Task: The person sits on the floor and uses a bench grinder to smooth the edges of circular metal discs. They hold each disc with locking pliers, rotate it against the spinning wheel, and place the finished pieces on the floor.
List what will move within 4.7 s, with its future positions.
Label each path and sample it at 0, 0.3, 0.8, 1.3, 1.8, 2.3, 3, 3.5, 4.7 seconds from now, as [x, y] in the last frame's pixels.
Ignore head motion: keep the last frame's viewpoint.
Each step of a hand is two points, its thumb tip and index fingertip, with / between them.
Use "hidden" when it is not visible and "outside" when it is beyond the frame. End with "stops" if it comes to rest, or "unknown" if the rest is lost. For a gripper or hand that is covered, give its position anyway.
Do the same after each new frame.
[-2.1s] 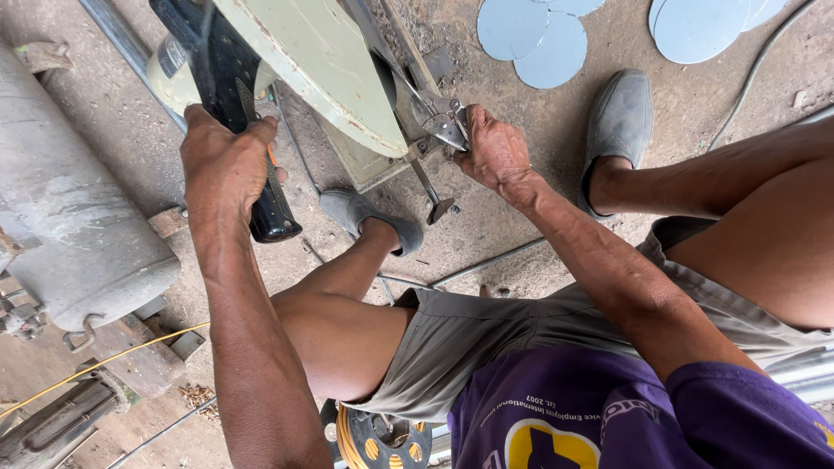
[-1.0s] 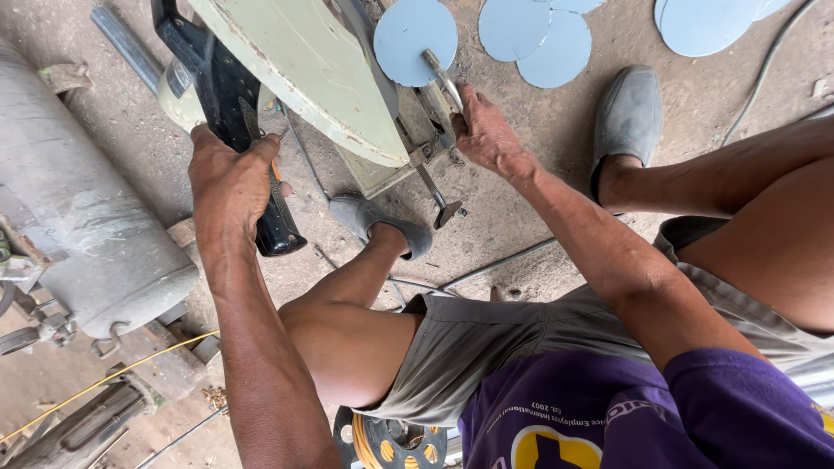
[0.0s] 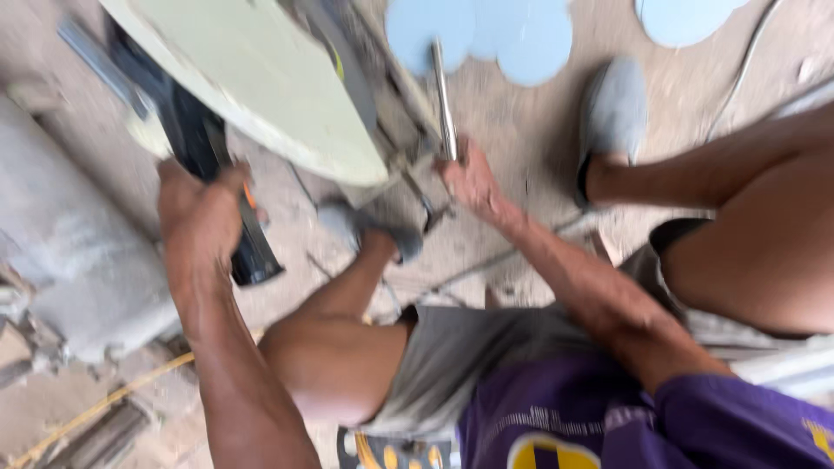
pale green chop saw with black handle: [248, 98] [231, 81] [243, 96] [245, 97] [249, 91] [249, 93] [251, 90] [260, 100] [255, 94]
steel locking pliers: [446, 111] [426, 119] [408, 124] [415, 117] [431, 121] [411, 122] [478, 79] [450, 120] [458, 127]
round blue-grey metal disc: [427, 29] [407, 38] [390, 48] [393, 46] [406, 50] [395, 45] [413, 25] [386, 76] [398, 83]
right hand: [434, 149]/[443, 126] [430, 145]/[443, 144] [409, 165]/[424, 154] [424, 170]/[431, 153] [439, 173]/[446, 155] [406, 159]/[419, 153] [502, 115]/[514, 103] [491, 152]/[475, 101] [456, 160]/[453, 149]

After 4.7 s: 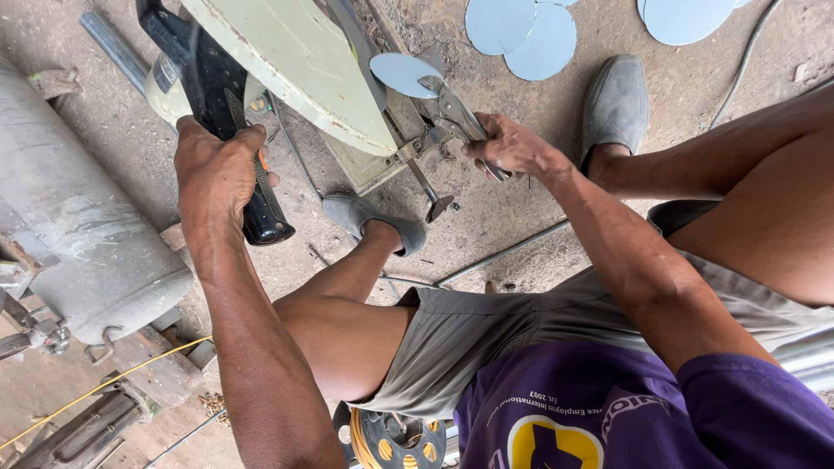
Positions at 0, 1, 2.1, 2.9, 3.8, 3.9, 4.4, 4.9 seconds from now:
steel locking pliers: [461, 120] [457, 124] [518, 69] [483, 85] [425, 107] [424, 106] [415, 113] [421, 98]
round blue-grey metal disc: [405, 76] [402, 75] outside outside [400, 46] [401, 45] [405, 49] [412, 38]
right hand: [459, 151]/[457, 142] [466, 167]/[468, 137] [508, 112]/[504, 82] [473, 122]/[484, 81] [435, 136]/[437, 78] [436, 136]/[430, 68] [416, 167]/[434, 104] [419, 153]/[438, 88]

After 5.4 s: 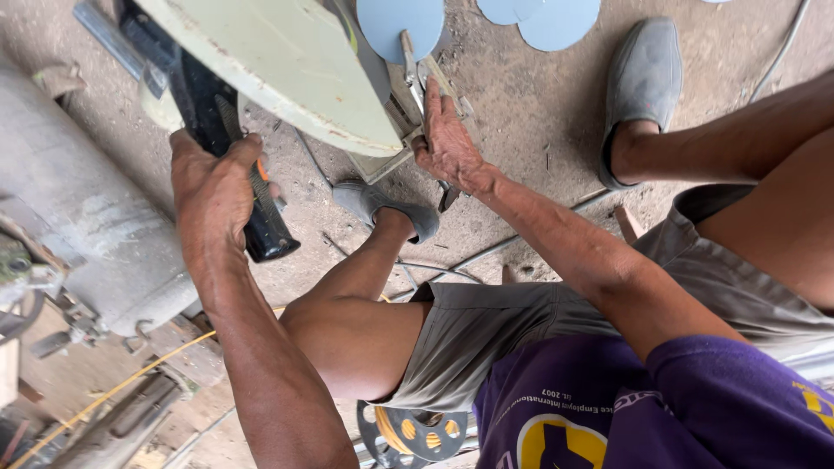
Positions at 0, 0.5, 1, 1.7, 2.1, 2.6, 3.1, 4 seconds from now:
steel locking pliers: [417, 81] [430, 93] [469, 60] [483, 22] [494, 4] [475, 20] [476, 12] [450, 107]
round blue-grey metal disc: [400, 20] [403, 42] [405, 26] [413, 28] [423, 5] [419, 11] [413, 29] [398, 60]
right hand: [425, 143]/[436, 71] [450, 147]/[446, 86] [501, 86]/[468, 41] [529, 26]/[482, 1] [529, 17]/outside [495, 44]/[492, 13] [496, 26]/[487, 9] [456, 146]/[463, 115]

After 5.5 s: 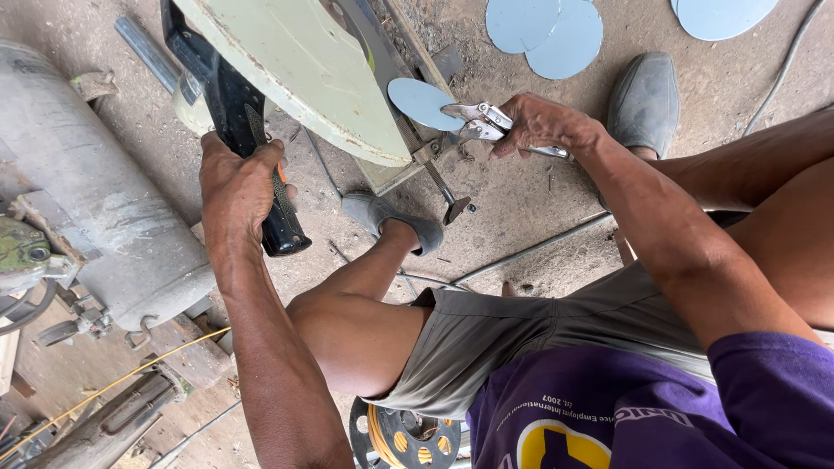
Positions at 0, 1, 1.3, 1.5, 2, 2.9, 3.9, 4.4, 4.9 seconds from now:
pale green chop saw with black handle: [287, 81] [286, 84] [289, 80] [287, 81] [278, 75] [275, 92] [208, 151] stops
steel locking pliers: [493, 125] [482, 112] [524, 104] [547, 123] [559, 86] [597, 38] [589, 235] [578, 240] [569, 231]
round blue-grey metal disc: [426, 104] [421, 79] [475, 67] [517, 67] [533, 15] outside [483, 152] [470, 192] [470, 147]
left hand: [277, 145]/[248, 136] [275, 132]/[253, 125] [270, 114]/[268, 120] [267, 113]/[273, 123] [258, 99]/[271, 125] [262, 97]/[278, 123] [442, 138]/[413, 42] [450, 175]/[451, 146] [388, 138]/[383, 71]
right hand: [492, 156]/[483, 136] [499, 133]/[490, 105] [536, 132]/[537, 102] [539, 148]/[557, 113] [559, 122]/[572, 90] [568, 70]/[606, 20] [618, 293]/[557, 235] [612, 298]/[556, 239] [580, 275]/[539, 221]

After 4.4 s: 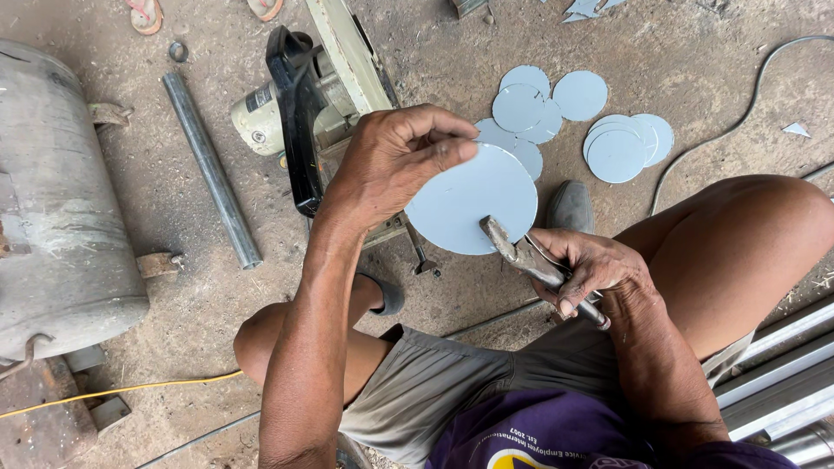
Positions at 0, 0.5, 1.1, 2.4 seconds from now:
pale green chop saw with black handle: [328, 98] [328, 98] [342, 127] [337, 123]
steel locking pliers: [537, 267] [531, 258] [448, 218] [444, 203]
round blue-grey metal disc: [470, 198] [466, 186] [425, 175] [420, 150]
left hand: [475, 154]/[475, 142] [446, 117]/[444, 92] [300, 151]/[297, 164] [309, 159]/[305, 165]
right hand: [562, 312]/[519, 270] [538, 292]/[508, 253] [448, 232]/[448, 216] [433, 203]/[418, 210]

